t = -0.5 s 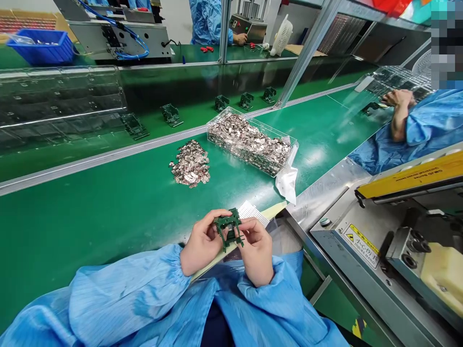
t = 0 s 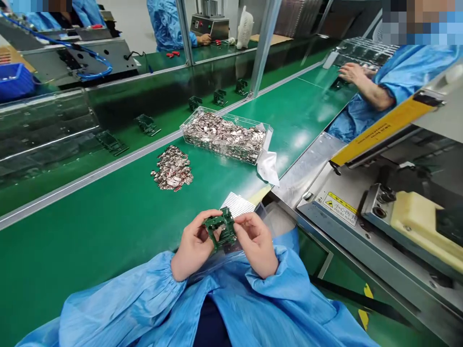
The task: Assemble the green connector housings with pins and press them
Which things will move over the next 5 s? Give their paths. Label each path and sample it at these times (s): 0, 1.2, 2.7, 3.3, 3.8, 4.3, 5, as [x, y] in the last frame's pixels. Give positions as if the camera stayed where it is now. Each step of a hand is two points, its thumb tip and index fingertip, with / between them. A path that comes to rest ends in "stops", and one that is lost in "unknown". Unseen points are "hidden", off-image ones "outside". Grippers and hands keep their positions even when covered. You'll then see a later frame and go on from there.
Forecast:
green connector housing: [221, 229] [238, 193] [350, 274] outside outside stops
green connector housing: hidden hidden outside outside [321, 230] [310, 227] [246, 218]
left hand: [222, 228]/[221, 215] [239, 199]/[231, 187] [289, 258]/[302, 225] outside [306, 229]/[309, 210] [295, 222]/[301, 206] [235, 227]/[236, 194]
right hand: [236, 225]/[237, 223] [243, 234]/[245, 241] [331, 300]/[332, 242] outside outside outside outside

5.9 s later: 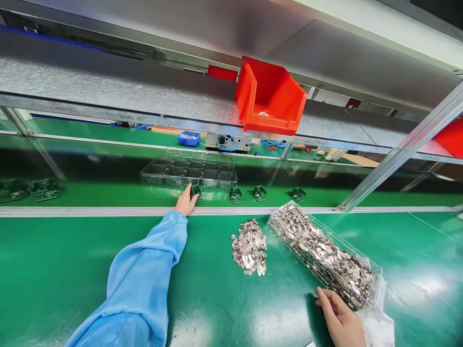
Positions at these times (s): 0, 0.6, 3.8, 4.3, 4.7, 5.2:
green connector housing: [195, 192] [209, 193] stops
white cloth: [379, 328] [379, 328] [379, 328] [379, 328] [379, 328] outside
left hand: [199, 195]/[191, 185] [168, 208]/[169, 208] outside [306, 292]/[310, 291] outside outside/[330, 325]
right hand: [314, 292]/[315, 295] [321, 292]/[313, 286] [319, 291]/[320, 312] [319, 291]/[317, 308] [326, 294]/[321, 312] outside

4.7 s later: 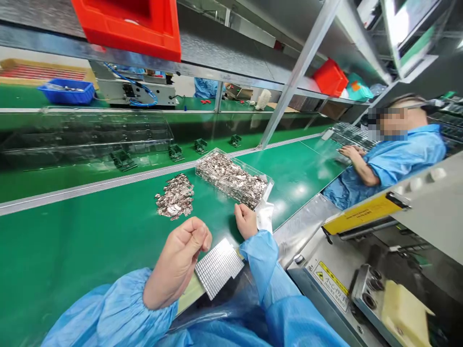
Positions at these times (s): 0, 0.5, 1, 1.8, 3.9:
white cloth: [265, 217] [264, 227] [224, 284] [267, 218] hidden
left hand: [211, 225]/[204, 244] [226, 228]/[228, 220] [239, 265]/[222, 263] [215, 235]/[207, 230] [164, 227]/[150, 234]
right hand: [236, 205]/[236, 217] [261, 220]/[261, 223] [228, 269]/[229, 251] [267, 217]/[279, 203] unknown

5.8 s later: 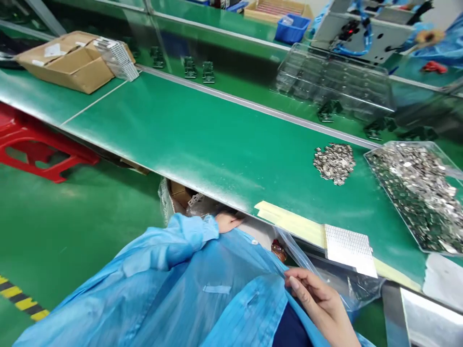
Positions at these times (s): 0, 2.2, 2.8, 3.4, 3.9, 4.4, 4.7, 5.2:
left hand: [244, 220]/[238, 227] [217, 246]/[219, 244] [224, 232]/[228, 219] [218, 239]/[228, 230] [229, 238]/[234, 223] [226, 237]/[230, 219] [230, 240]/[235, 225] [227, 235]/[231, 228]
right hand: [288, 278]/[282, 277] [239, 242]/[230, 228] [237, 239]/[227, 222] [237, 237]/[228, 221] [238, 234]/[231, 220] [230, 250]/[235, 246] [234, 244]/[235, 251] [233, 239]/[230, 241]

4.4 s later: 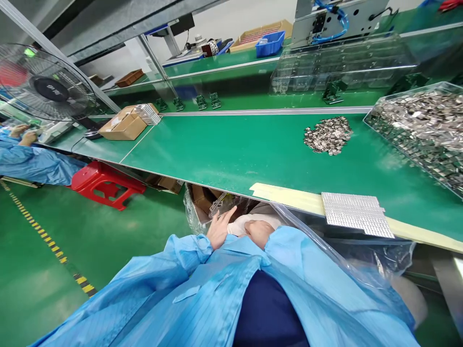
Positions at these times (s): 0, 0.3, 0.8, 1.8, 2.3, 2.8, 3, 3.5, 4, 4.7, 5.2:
small folded white tissue: hidden hidden hidden hidden hidden [214, 226] [211, 216] [228, 213] [247, 217] [246, 223] [243, 224]
left hand: [237, 228]/[239, 211] [241, 231]/[245, 217] [240, 228]/[244, 223] unknown
right hand: [240, 237]/[246, 235] [242, 230]/[244, 237] [242, 227]/[240, 230] [243, 227]/[239, 220] [240, 228]/[241, 225] [243, 227]/[242, 224] [244, 227]/[241, 221] [235, 222]/[233, 213] [247, 215]/[247, 218] [246, 220]/[247, 220] [252, 216]/[248, 217]

